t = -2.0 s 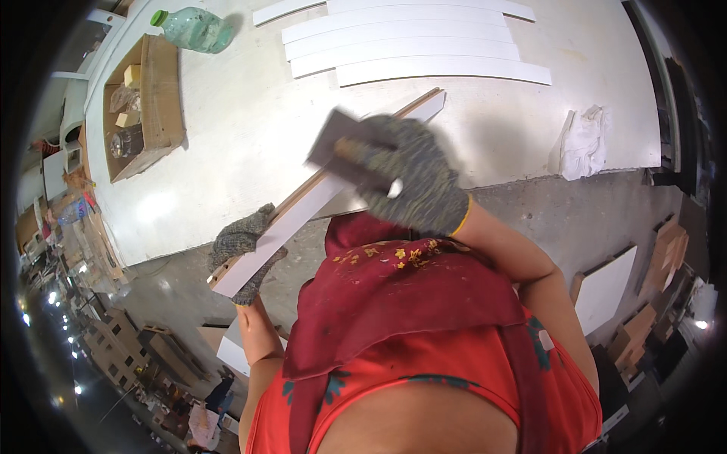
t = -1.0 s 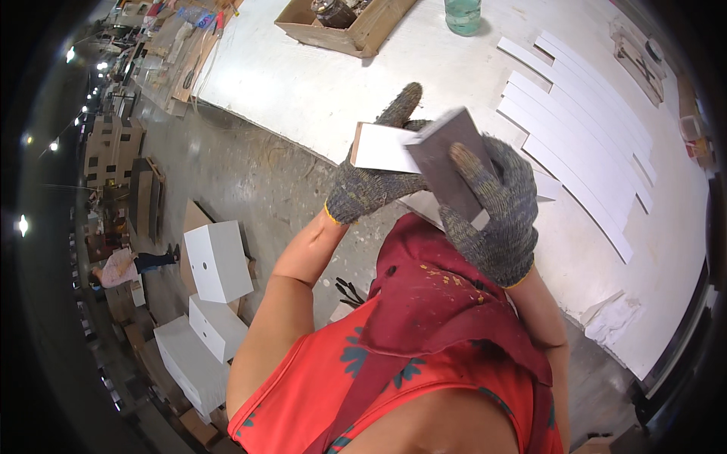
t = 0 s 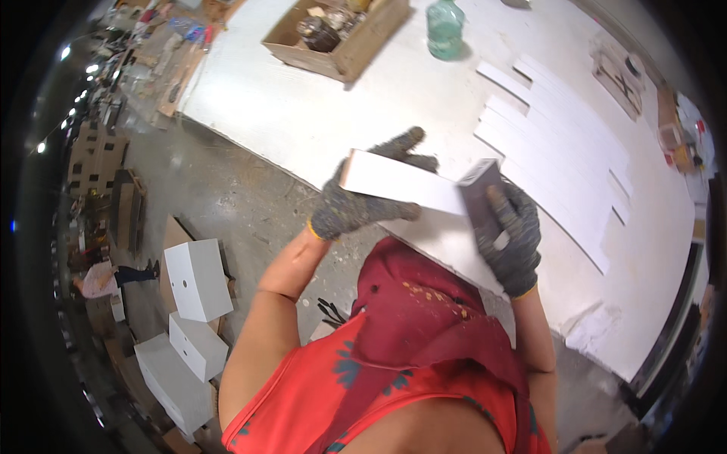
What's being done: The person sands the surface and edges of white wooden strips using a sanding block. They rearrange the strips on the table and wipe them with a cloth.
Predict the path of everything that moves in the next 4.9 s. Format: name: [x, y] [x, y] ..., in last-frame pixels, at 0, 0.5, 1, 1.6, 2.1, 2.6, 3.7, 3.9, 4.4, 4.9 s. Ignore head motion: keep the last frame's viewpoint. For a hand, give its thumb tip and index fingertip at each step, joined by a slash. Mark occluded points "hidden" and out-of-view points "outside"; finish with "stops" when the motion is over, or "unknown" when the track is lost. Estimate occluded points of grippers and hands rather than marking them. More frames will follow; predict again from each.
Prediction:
dark sanding block: [485, 202] [425, 203] [428, 205] [507, 214] [549, 268] [541, 257] [371, 171] [362, 165] [542, 256] [376, 154]
white wooden strip: [443, 194] [467, 199] [449, 194] [424, 193] [425, 211] [436, 210] [481, 227] [461, 210] [448, 185] [445, 188]
left hand: [421, 218]/[418, 138] [401, 202]/[396, 128] [374, 192]/[363, 152] [357, 182]/[346, 156] [352, 182]/[350, 173] [368, 187]/[362, 163] [409, 191]/[405, 166] [395, 190]/[394, 168] [388, 160]/[382, 141] [370, 196]/[364, 185]
right hand: [483, 219]/[490, 185] [422, 242]/[433, 196] [416, 237]/[419, 200] [496, 229]/[515, 207] [538, 271]/[556, 255] [531, 269]/[546, 249] [382, 209]/[364, 166] [369, 203]/[351, 159] [531, 262]/[553, 248] [364, 194]/[356, 153]

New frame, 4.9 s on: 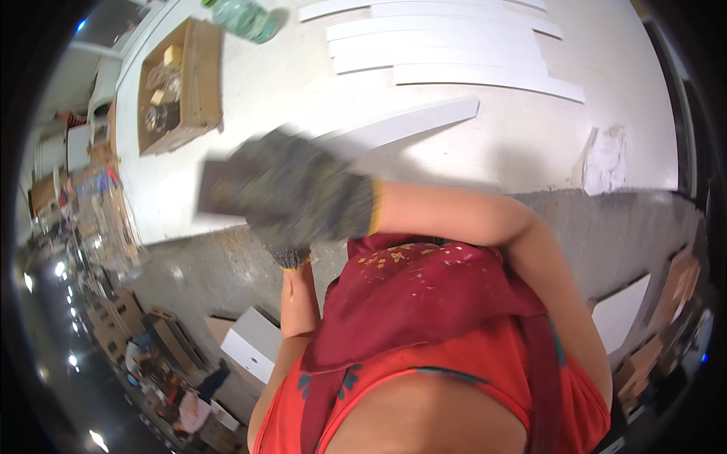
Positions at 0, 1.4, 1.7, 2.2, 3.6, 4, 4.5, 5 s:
dark sanding block: [233, 188] [393, 144] [496, 121] [487, 133] [285, 147] [293, 131] [297, 96] [319, 82]
white wooden strip: [350, 142] [351, 149] [367, 147] [365, 145] [362, 146] [386, 127] [390, 146] [390, 153]
left hand: [291, 203]/[281, 198] [283, 185]/[284, 182] [292, 185]/[293, 180] [295, 182]/[299, 180] [341, 147]/[339, 144] [346, 134]/[342, 135] stops
right hand: [252, 225]/[217, 203] [395, 170]/[388, 137] [488, 139]/[494, 112] [478, 155]/[481, 128] [310, 154]/[281, 141] [313, 140]/[286, 127] [308, 112]/[290, 93] [327, 100]/[305, 79]

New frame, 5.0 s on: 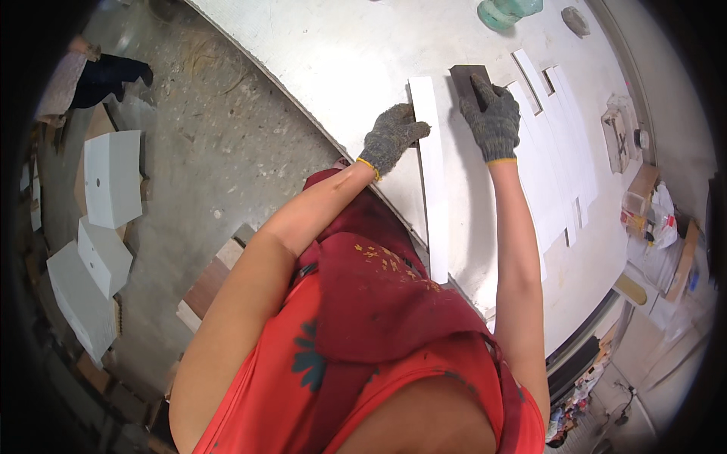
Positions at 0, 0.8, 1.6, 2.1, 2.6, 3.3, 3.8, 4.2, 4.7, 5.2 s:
dark sanding block: [471, 87] [451, 129] [437, 85] [456, 161] [479, 291] [444, 215] [393, 110] [377, 87] [461, 231] [454, 199]
white wooden strip: [434, 176] [434, 178] [442, 181] [437, 179] [433, 173] [404, 128] [397, 120] [408, 139] [407, 137] [382, 124]
left hand: [428, 126]/[420, 118] [428, 128]/[419, 120] [428, 127]/[421, 120] [426, 132]/[422, 122] [417, 112]/[414, 106] [326, 36]/[366, 37] [321, 37]/[358, 32] [337, 34]/[361, 32] [356, 41]/[364, 36] [344, 35]/[351, 32]
right hand: [457, 100]/[469, 73] [440, 140]/[445, 113] [431, 102]/[433, 74] [448, 183]/[451, 154] [471, 296]/[484, 281] [433, 234]/[442, 207] [388, 135]/[386, 101] [378, 113]/[370, 82] [448, 240]/[458, 218] [434, 215]/[450, 191]

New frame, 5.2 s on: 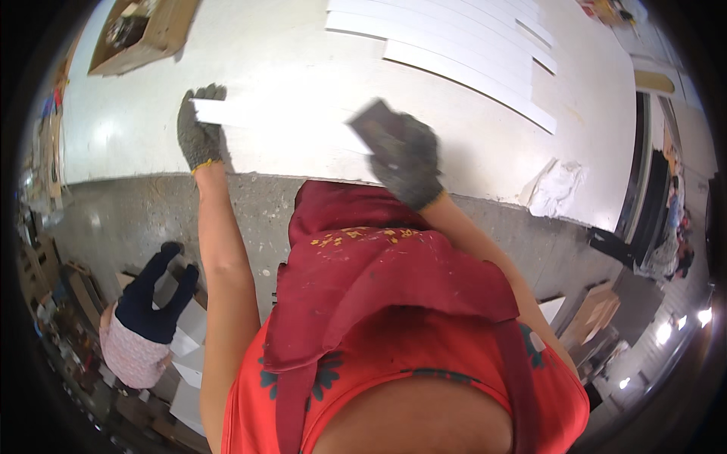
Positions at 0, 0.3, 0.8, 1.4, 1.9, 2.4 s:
dark sanding block: [377, 128] [481, 165] [481, 165] [429, 96] [484, 14] [463, 48]
white wooden strip: [284, 121] [296, 133] [376, 102] [329, 83] [372, 122] [371, 144]
left hand: [188, 103]/[194, 93] [180, 109]/[198, 93] [371, 96]/[363, 78] [354, 129]/[337, 113] [350, 206]/[332, 167] [325, 214]/[322, 174]
right hand: [374, 156]/[363, 126] [473, 183]/[482, 161] [473, 175]/[479, 157] [434, 124]/[440, 91] [470, 31]/[479, 0] [452, 59]/[449, 33]

